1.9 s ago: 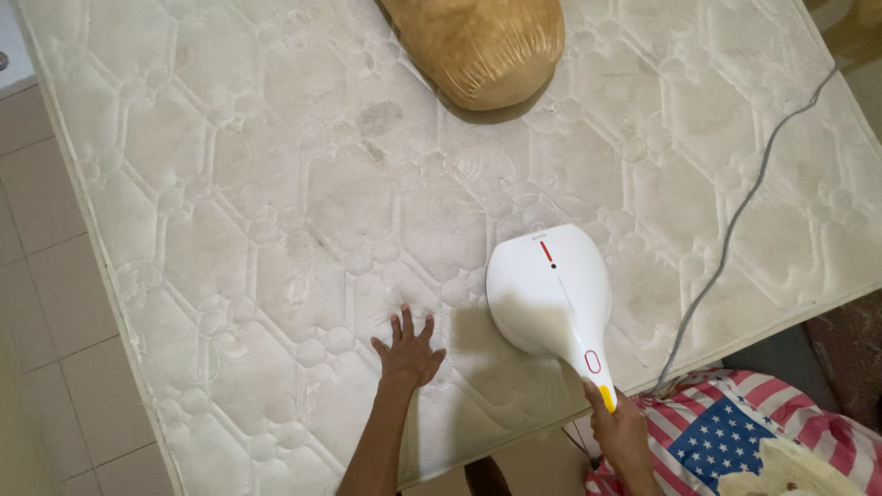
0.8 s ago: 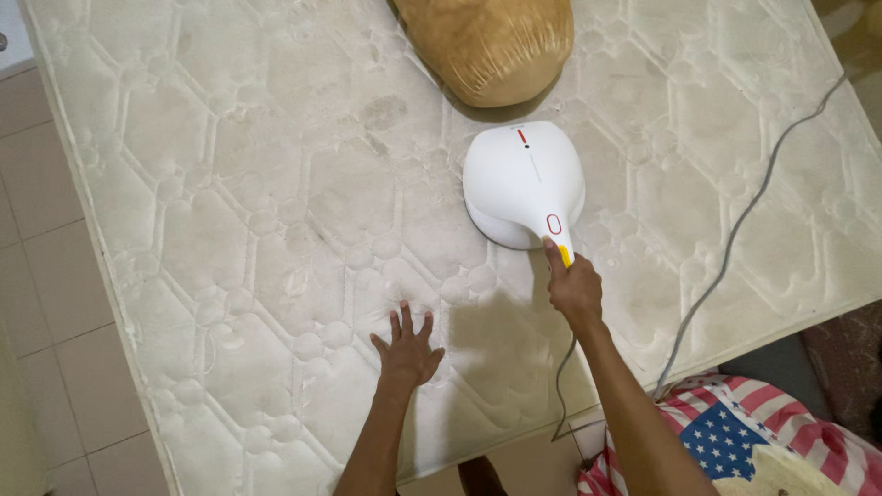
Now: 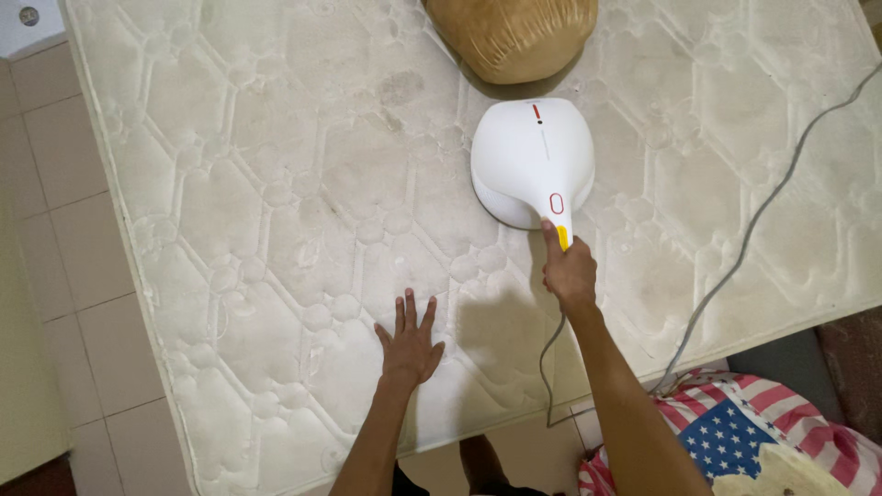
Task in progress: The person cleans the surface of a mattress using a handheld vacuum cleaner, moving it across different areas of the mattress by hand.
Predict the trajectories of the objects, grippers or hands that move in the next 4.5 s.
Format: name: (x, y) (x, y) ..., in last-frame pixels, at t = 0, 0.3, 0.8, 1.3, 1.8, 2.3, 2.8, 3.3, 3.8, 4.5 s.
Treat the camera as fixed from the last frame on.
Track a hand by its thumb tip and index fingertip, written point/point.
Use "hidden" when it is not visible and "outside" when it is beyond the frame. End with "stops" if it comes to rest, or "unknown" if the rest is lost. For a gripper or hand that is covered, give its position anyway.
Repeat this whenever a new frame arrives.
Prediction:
white handheld vacuum cleaner: (533, 161) (538, 199) (558, 281) (567, 340) (560, 282) (549, 207) (569, 259) (589, 323) (586, 340) (562, 260)
left hand: (442, 346)/(431, 299) (441, 350)/(427, 302) (439, 370)/(422, 325) (439, 383)/(420, 336) (446, 386)/(426, 340) (452, 402)/(432, 357) (453, 401)/(430, 360) (453, 402)/(432, 358) (445, 403)/(423, 367) (437, 403)/(417, 371)
right hand: (545, 222)/(549, 254) (561, 271)/(569, 298) (590, 369)/(593, 392) (607, 434)/(611, 462) (588, 367)/(591, 385) (569, 270)/(578, 298) (606, 334)/(614, 357) (626, 410)/(625, 420) (611, 431)/(614, 456) (586, 333)/(592, 349)

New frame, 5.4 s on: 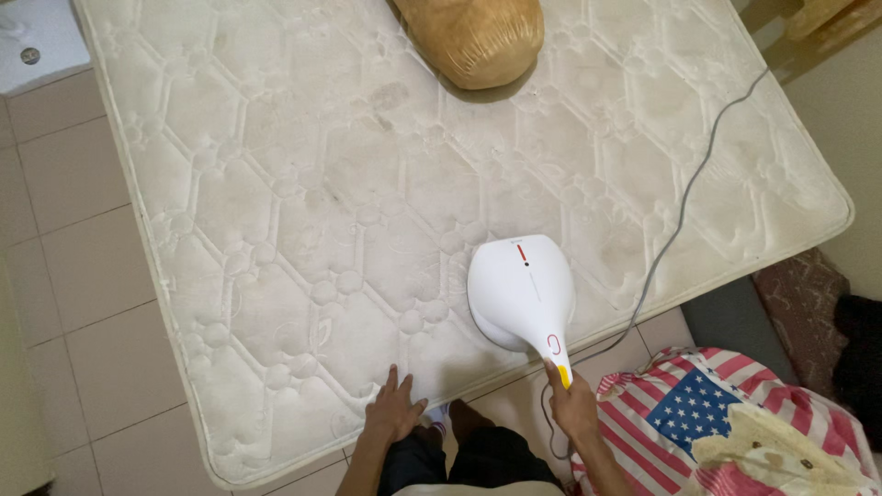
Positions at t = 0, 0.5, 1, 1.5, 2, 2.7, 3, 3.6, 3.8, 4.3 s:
white handheld vacuum cleaner: (522, 293) (540, 339) (514, 295) (483, 227) (487, 266) (507, 345) (499, 330) (450, 266) (436, 252) (451, 272)
left hand: (425, 402)/(408, 375) (424, 407)/(407, 379) (420, 409)/(404, 382) (412, 414)/(394, 388) (407, 417)/(388, 395) (405, 425)/(387, 397) stops
right hand: (550, 363)/(553, 390) (574, 418)/(580, 443) (552, 362)/(564, 373) (498, 270)/(512, 301) (509, 324)/(518, 350) (544, 420)/(552, 440) (537, 400)/(551, 417) (480, 312)/(506, 333) (458, 295)/(477, 327) (477, 330)/(495, 348)

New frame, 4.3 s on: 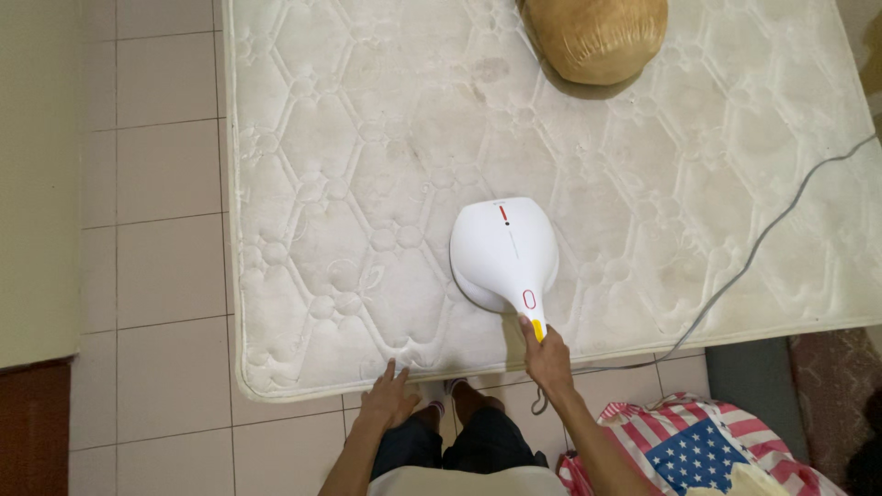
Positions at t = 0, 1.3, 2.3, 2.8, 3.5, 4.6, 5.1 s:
white handheld vacuum cleaner: (506, 255) (501, 304) (473, 239) (488, 299) (497, 335) (452, 244) (466, 305)
right hand: (522, 316)/(531, 339) (531, 373)/(542, 385) (495, 296)/(508, 321) (519, 369)/(528, 386) (528, 410)/(549, 414) (463, 302)/(479, 321) (491, 379)/(506, 390)

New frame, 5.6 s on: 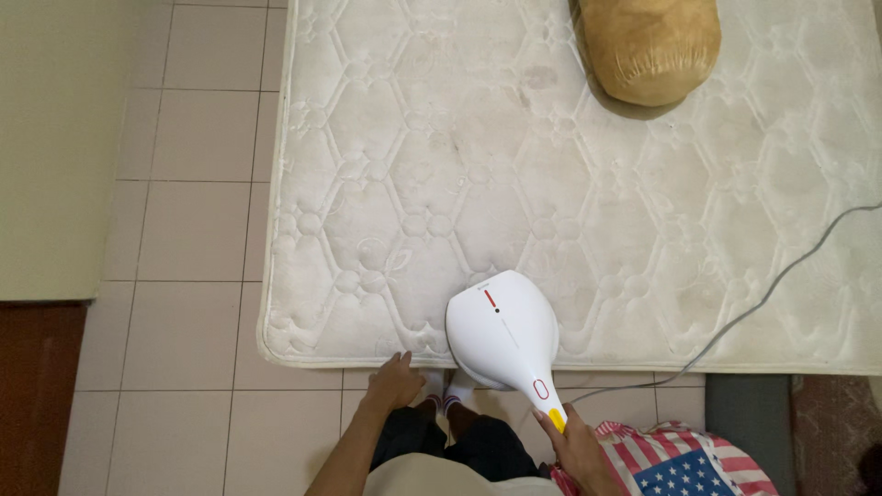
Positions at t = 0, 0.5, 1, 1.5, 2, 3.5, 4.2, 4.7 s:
white handheld vacuum cleaner: (504, 333) (489, 319) (443, 255) (436, 245) (460, 301) (396, 281) (483, 318) (519, 332)
left hand: (424, 378)/(406, 351) (477, 381)/(463, 348) (472, 362)/(457, 331) (445, 382)/(430, 352) (449, 375)/(430, 348) (433, 365)/(399, 333) (478, 374)/(456, 341) (520, 398)/(498, 355)
right hand: (540, 412)/(555, 415) (522, 391)/(541, 392) (468, 312)/(491, 327) (457, 303)/(479, 314) (500, 370)/(518, 367) (431, 338)/(459, 332) (547, 368)/(566, 358) (582, 394)/(590, 393)

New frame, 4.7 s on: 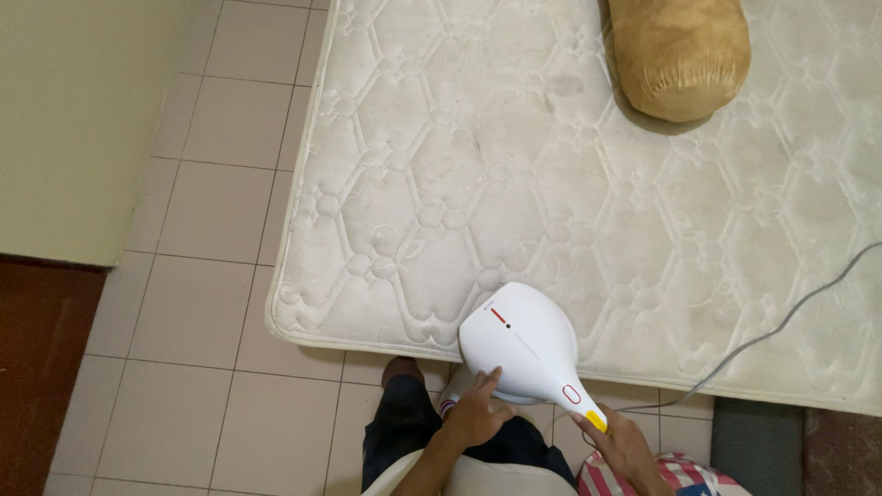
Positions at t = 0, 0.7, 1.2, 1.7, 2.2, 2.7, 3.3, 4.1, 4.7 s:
white handheld vacuum cleaner: (521, 346) (465, 292) (434, 256) (465, 286) (511, 330) (526, 350) (497, 282) (486, 230) (518, 296)
left hand: (515, 412)/(497, 366) (480, 383)/(456, 344) (458, 379)/(432, 346) (467, 373)/(441, 340) (504, 394)/(485, 359) (516, 416)/(500, 374) (500, 391)/(486, 354) (455, 351)/(438, 329) (416, 333)/(408, 313)
right hand: (578, 414)/(587, 415) (500, 350)/(521, 366) (460, 305)/(487, 323) (514, 343)/(535, 346) (561, 402)/(574, 411) (570, 425)/(575, 431) (521, 341)/(530, 366) (509, 284)/(525, 308) (559, 366)/(572, 382)

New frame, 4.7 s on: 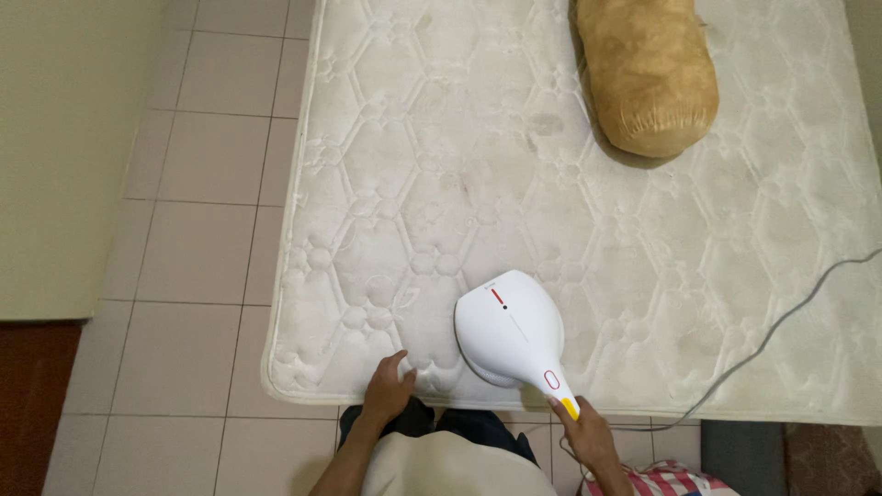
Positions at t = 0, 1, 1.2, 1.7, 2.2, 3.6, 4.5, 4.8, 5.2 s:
white handheld vacuum cleaner: (510, 331) (508, 302) (505, 273) (509, 248) (515, 306) (474, 229) (472, 276) (484, 317) (473, 303)
left hand: (412, 373)/(403, 352) (416, 367)/(404, 333) (413, 364)/(401, 332) (402, 364)/(388, 334) (400, 359)/(386, 330) (403, 357)/(388, 331) (391, 349)/(376, 327) (385, 337)/(370, 305) (389, 340)/(373, 311)
right hand: (553, 399)/(566, 412) (525, 363)/(524, 391) (519, 329)/(518, 360) (522, 302)/(528, 335) (535, 379)/(536, 398) (491, 279)/(506, 310) (493, 342)/(507, 356) (516, 387)/(524, 401) (494, 366)/(507, 393)

